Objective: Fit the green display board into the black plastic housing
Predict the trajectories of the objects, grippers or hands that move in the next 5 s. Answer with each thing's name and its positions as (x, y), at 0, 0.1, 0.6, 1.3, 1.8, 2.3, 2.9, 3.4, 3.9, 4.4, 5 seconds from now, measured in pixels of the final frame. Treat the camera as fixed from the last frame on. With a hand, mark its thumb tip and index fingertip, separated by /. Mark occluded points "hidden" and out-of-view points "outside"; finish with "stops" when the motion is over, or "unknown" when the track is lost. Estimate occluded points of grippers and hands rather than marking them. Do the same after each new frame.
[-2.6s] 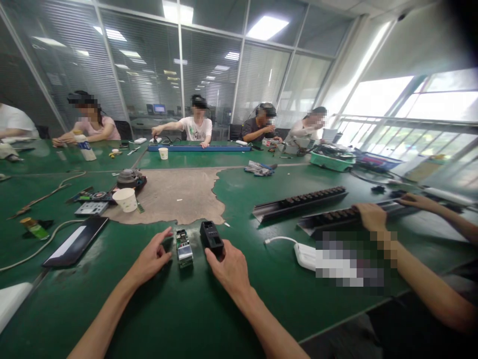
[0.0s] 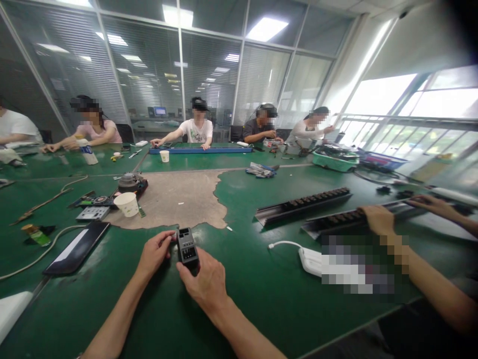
black plastic housing: (187, 247) (190, 243) (215, 244) (211, 241) (187, 245) (186, 253) (183, 254) (208, 240) (211, 247) (203, 242) (182, 249)
right hand: (183, 264)/(190, 256) (189, 258)/(193, 251) (216, 256)/(220, 251) (211, 257)/(215, 253) (183, 258)/(195, 254) (182, 271)/(195, 262) (177, 270)/(189, 264) (206, 255)/(211, 252) (209, 262)/(217, 255) (202, 258)/(206, 257) (176, 263)/(190, 258)

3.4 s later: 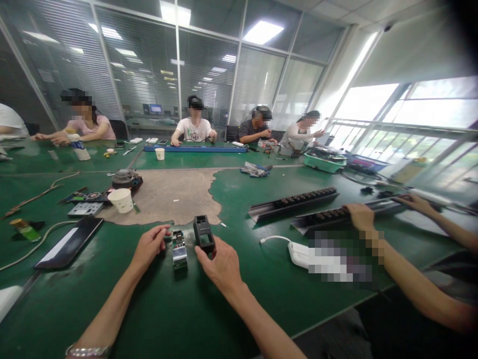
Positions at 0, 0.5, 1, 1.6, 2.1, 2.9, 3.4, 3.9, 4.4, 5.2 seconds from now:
black plastic housing: (203, 233) (206, 241) (198, 235) (178, 242) (179, 248) (200, 233) (206, 240) (195, 234) (177, 241) (177, 247)
right hand: (201, 247)/(205, 245) (203, 254)/(212, 248) (197, 249)/(201, 249) (172, 255)/(186, 251) (171, 267)/(187, 254) (196, 247)/(202, 241) (201, 255)/(214, 243) (194, 248)/(200, 247) (171, 254)/(185, 249) (173, 263)/(183, 255)

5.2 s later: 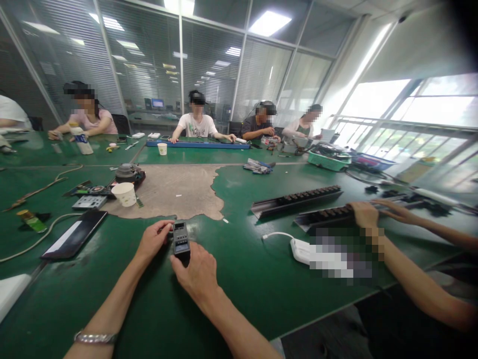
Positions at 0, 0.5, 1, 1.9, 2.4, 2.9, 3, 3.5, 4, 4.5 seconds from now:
black plastic housing: (181, 241) (205, 230) (211, 236) (181, 233) (180, 237) (181, 242) (182, 243) (186, 230) (209, 233) (210, 235)
right hand: (177, 256)/(186, 249) (203, 243)/(208, 237) (208, 250)/(218, 239) (175, 246)/(188, 242) (176, 252)/(189, 246) (176, 259)/(189, 249) (177, 259)/(189, 249) (184, 247)/(190, 240) (209, 246)/(214, 241) (208, 250)/(216, 239)

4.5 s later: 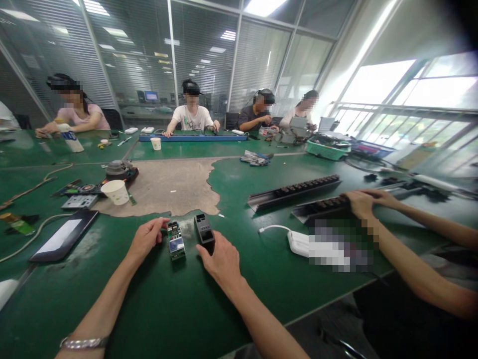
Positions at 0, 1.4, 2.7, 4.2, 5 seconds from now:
black plastic housing: (204, 231) (174, 235) (177, 231) (177, 231) (173, 239)
right hand: (202, 247)/(211, 235) (169, 252)/(183, 243) (175, 247)/(183, 240) (175, 246)/(184, 242) (171, 255)/(182, 246)

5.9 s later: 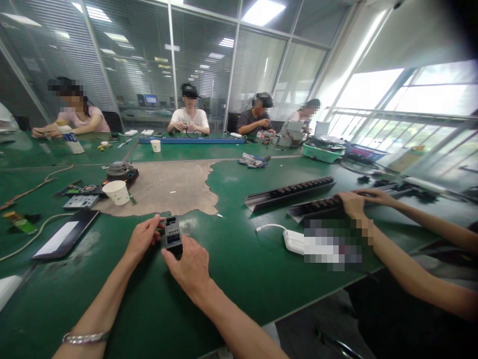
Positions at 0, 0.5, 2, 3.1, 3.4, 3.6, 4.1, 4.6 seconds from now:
black plastic housing: (173, 235) (203, 223) (172, 232) (172, 241) (171, 237) (176, 225) (205, 226) (206, 225)
left hand: (160, 217)/(166, 220) (159, 217)/(166, 220) (158, 216)/(165, 219) (165, 224)/(169, 225) (161, 219)/(166, 222) (157, 216)/(165, 219) (169, 256)/(162, 215) (179, 253)/(168, 212)
right hand: (167, 251)/(179, 243) (201, 234)/(206, 230) (168, 246)/(181, 240) (164, 258)/(179, 244) (166, 251)/(177, 241) (174, 239)/(183, 229) (205, 237)/(210, 231) (205, 237)/(211, 229)

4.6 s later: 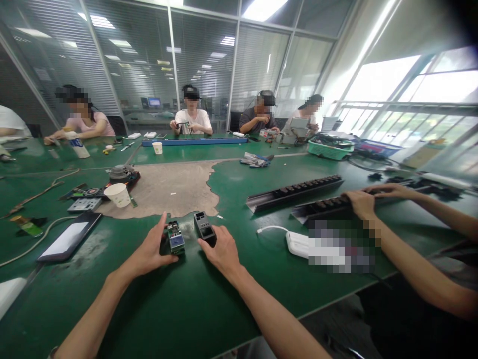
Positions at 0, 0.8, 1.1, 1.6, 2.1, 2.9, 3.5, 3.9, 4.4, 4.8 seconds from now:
black plastic housing: (204, 227) (184, 221) (173, 223) (173, 230) (174, 230) (203, 226) (196, 223) (176, 222) (173, 229) (175, 230)
left hand: (176, 256)/(165, 215) (176, 250)/(162, 214) (174, 249)/(160, 214) (169, 249)/(161, 214) (168, 250)/(160, 215) (176, 253)/(160, 214) stops
right hand: (203, 240)/(209, 231) (181, 233)/(187, 229) (169, 235)/(180, 228) (166, 242)/(180, 226) (167, 242)/(186, 219) (199, 238)/(216, 215) (193, 234)/(213, 209) (171, 233)/(191, 207) (169, 243)/(187, 215) (171, 245)/(189, 218)

